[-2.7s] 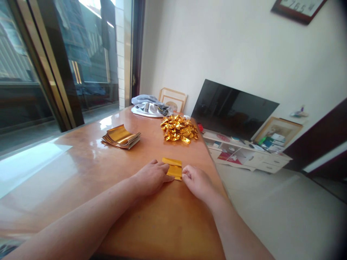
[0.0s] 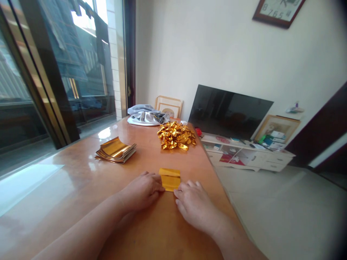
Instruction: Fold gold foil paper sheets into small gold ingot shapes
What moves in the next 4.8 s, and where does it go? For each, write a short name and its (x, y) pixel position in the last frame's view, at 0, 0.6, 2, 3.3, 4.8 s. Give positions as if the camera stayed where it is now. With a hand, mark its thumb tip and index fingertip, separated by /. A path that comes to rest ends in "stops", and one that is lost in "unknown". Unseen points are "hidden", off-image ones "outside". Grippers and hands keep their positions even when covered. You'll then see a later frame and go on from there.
gold foil paper sheet: (170, 180) (170, 180) (168, 170) (172, 174) (168, 180)
left hand: (157, 193)/(162, 199) (157, 192)/(165, 197) (161, 175)/(161, 171) (159, 181)/(162, 182) (158, 184)/(158, 185)
right hand: (178, 200)/(176, 200) (182, 181)/(181, 183) (175, 186)/(175, 187) (184, 176)/(181, 165) (176, 187)/(176, 190)

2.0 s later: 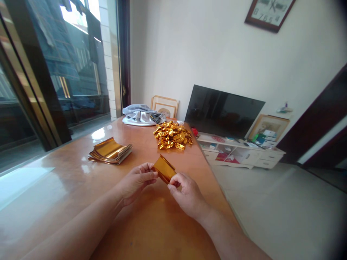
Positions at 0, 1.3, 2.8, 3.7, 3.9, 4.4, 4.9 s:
gold foil paper sheet: (165, 170) (169, 174) (165, 180) (165, 180) (164, 181) (165, 180) (168, 180)
left hand: (158, 175)/(158, 171) (155, 181)/(159, 182) (155, 185)/(155, 186) (155, 185)/(154, 186) (154, 183)/(154, 185) (156, 184)/(155, 187) (158, 188)/(159, 192)
right hand: (172, 186)/(172, 187) (180, 176)/(178, 165) (173, 187)/(173, 189) stops

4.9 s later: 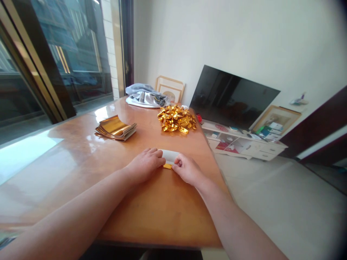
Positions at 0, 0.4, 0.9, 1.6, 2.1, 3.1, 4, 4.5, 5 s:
left hand: (161, 165)/(161, 168) (160, 170)/(162, 173) (164, 172)/(167, 173) (164, 172)/(167, 172) (155, 168)/(159, 171) (160, 167)/(164, 171) (160, 165)/(162, 171) (166, 166)/(164, 168) (162, 171)/(165, 167)
right hand: (174, 167)/(176, 166) (174, 167)/(174, 167) (176, 166)/(176, 168) (166, 182)/(168, 170) (167, 183)/(170, 172) (167, 182)/(170, 173) (178, 158)/(178, 149) (179, 164)/(178, 156) (183, 162)/(179, 156)

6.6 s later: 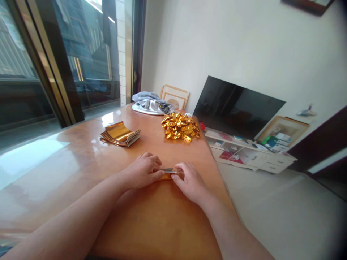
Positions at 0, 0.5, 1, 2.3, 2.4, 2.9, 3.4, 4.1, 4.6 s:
gold foil paper sheet: (167, 173) (165, 174) (164, 174) (162, 176) (162, 176) (161, 175) stops
left hand: (165, 173)/(162, 177) (164, 171)/(164, 175) (163, 169)/(162, 174) (160, 176)/(163, 178) (159, 175)/(163, 178) (155, 179)/(159, 175) (154, 165)/(154, 173) (151, 176)/(153, 173) (149, 175)/(155, 173)
right hand: (176, 175)/(176, 172) (176, 173)/(175, 164) (173, 173)/(177, 183) (160, 195)/(160, 184) (160, 196)/(160, 184) (160, 196)/(160, 184) stops

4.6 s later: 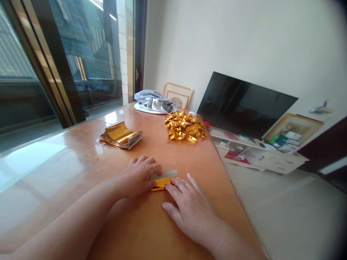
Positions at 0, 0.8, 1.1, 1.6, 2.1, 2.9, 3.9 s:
left hand: (153, 181)/(159, 178) (156, 183)/(162, 185) (154, 183)/(162, 184) stops

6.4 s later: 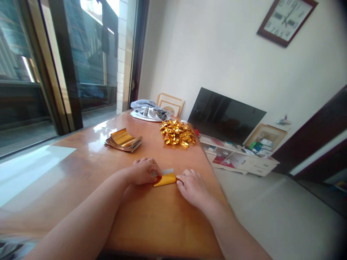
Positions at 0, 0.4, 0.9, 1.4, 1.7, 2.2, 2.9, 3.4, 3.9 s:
right hand: (179, 181)/(178, 181) (169, 187)/(168, 186) (159, 187)/(161, 186) (159, 186)/(160, 184) (160, 185)/(160, 183) (163, 186)/(160, 184) (160, 186)/(159, 186) (160, 186)/(158, 185) (164, 180)/(163, 184)

